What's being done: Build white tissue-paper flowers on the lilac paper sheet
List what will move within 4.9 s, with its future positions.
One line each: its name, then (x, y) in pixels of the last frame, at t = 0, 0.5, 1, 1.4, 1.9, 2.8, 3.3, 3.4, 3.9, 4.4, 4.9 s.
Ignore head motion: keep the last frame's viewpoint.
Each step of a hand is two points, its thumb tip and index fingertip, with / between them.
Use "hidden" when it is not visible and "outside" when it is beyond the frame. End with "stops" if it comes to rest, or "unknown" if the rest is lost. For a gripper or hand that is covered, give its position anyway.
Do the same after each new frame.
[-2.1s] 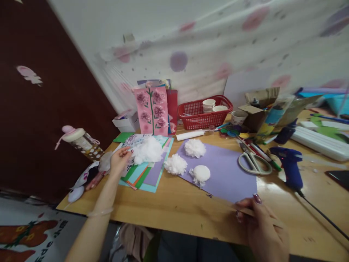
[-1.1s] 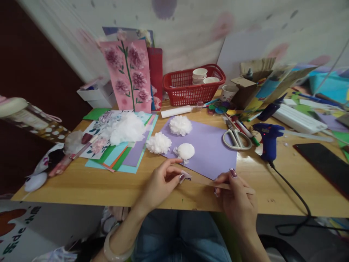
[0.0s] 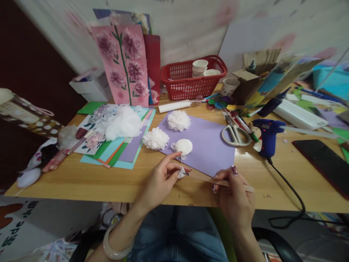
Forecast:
wooden craft stick: (225, 183) (229, 183) (218, 175) (208, 175) (205, 180) (225, 181) (217, 174) (216, 173) (216, 173) (215, 169) (208, 165)
small white tissue piece: (182, 173) (180, 168) (171, 154) (179, 156) (181, 156) (186, 159) (181, 158) stops
left hand: (183, 170)/(182, 154) (182, 169)/(176, 151) (173, 156)/(165, 140) (180, 155)/(176, 139) (182, 155)/(181, 139) (187, 161)/(192, 142) (185, 164)/(186, 151) (181, 164)/(183, 161) (178, 169)/(184, 165) (176, 168)/(182, 162) (175, 169)/(181, 163)
right hand: (231, 168)/(218, 179) (235, 168)/(221, 178) (222, 166)/(208, 174) (206, 172)/(200, 175) (205, 178)/(195, 180) (228, 172)/(217, 182) (219, 168)/(211, 178) (218, 167)/(211, 179) (222, 167)/(210, 175) (220, 159)/(208, 170) (213, 155)/(204, 167)

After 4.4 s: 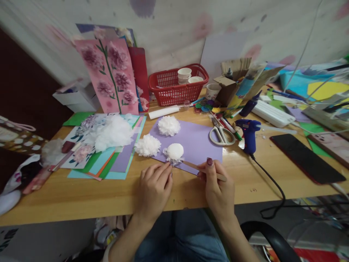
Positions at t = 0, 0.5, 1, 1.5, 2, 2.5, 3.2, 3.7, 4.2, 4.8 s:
wooden craft stick: (204, 170) (197, 167) (196, 166) (210, 171) (211, 172) (211, 173) (205, 176) (206, 178) stops
small white tissue piece: hidden hidden hidden hidden hidden (108, 146) (144, 170) (171, 179) (170, 184) (174, 182)
left hand: (168, 173)/(174, 166) (168, 174)/(173, 168) (168, 174)/(173, 168) (149, 166)/(153, 160) (104, 156)/(109, 150) (114, 151)/(114, 153) (142, 174)/(132, 172) (172, 183)/(167, 165) (174, 189)/(170, 165) (174, 181)/(170, 165)
right hand: (208, 160)/(199, 171) (201, 157)/(195, 169) (199, 157)/(193, 168) (219, 160)/(208, 169) (220, 162)/(207, 169) (218, 163)/(207, 170) (212, 164)/(204, 173) (213, 165)/(207, 175) stops

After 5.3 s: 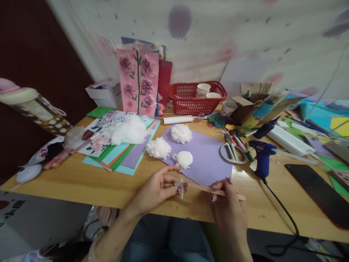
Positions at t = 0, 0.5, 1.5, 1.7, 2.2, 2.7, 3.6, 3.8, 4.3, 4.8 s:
wooden craft stick: (214, 191) (214, 192) (216, 190) (217, 189) (216, 189) (216, 189) (216, 187) (223, 168) (184, 132) (177, 132)
small white tissue piece: (182, 188) (181, 190) (171, 163) (171, 153) (176, 150) stops
left hand: (186, 190)/(180, 171) (183, 189)/(180, 170) (170, 169)/(168, 155) (171, 154)/(169, 140) (173, 150)/(178, 133) (173, 150)/(180, 135) (168, 146)/(177, 142) (161, 165)/(170, 166) (165, 170)/(171, 168) (163, 168)/(172, 168)
right hand: (226, 179)/(216, 189) (225, 181)/(215, 190) (230, 178)/(219, 189) (230, 178)/(219, 188) (227, 178)/(219, 188) (226, 178)/(218, 188) (228, 177)/(220, 186) (226, 164)/(224, 169) (183, 126)/(183, 137) (174, 127)/(176, 137)

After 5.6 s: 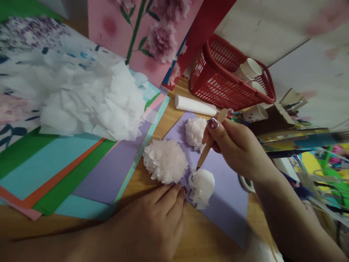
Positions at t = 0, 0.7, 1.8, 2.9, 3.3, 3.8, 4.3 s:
wooden craft stick: (212, 140) (226, 131) outside hidden hidden outside outside
right hand: (210, 120)/(205, 144) (229, 110)/(216, 135) unknown

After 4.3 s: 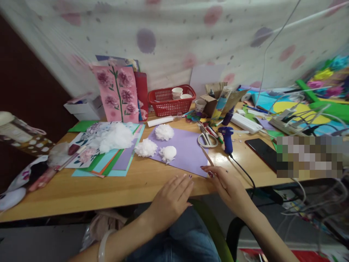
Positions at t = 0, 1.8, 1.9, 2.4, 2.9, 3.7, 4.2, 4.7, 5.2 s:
wooden craft stick: (215, 169) hidden outside (323, 182) (304, 182) (274, 185) (297, 200) hidden hidden
left hand: (191, 202)/(193, 186) (240, 188)/(261, 180) (237, 183)/(248, 173) (226, 173)/(236, 168) (243, 189)/(240, 187) (216, 170)/(211, 158) (261, 230)/(267, 215) (225, 211)/(248, 214) (209, 201)/(202, 175)

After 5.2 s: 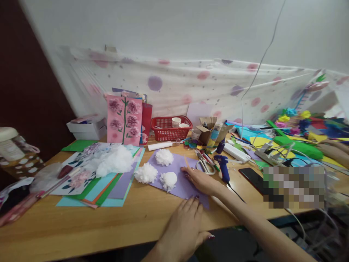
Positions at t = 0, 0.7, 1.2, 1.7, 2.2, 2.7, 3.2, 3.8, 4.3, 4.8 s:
wooden craft stick: hidden (192, 154) (190, 153) (186, 151) (179, 161) (177, 165) (178, 163) stops
small white tissue piece: hidden hidden (127, 153) (144, 148) (161, 170) (164, 172) (166, 173) (166, 172) stops
left hand: (213, 237)/(203, 205) (155, 181)/(160, 185) (128, 157)/(129, 153) (142, 146)/(141, 148) (164, 163)/(163, 167) (165, 168)/(165, 166) (167, 170)/(168, 166) (165, 166)/(164, 163) stops
right hand: (187, 174)/(182, 170) (190, 158)/(186, 159) unknown

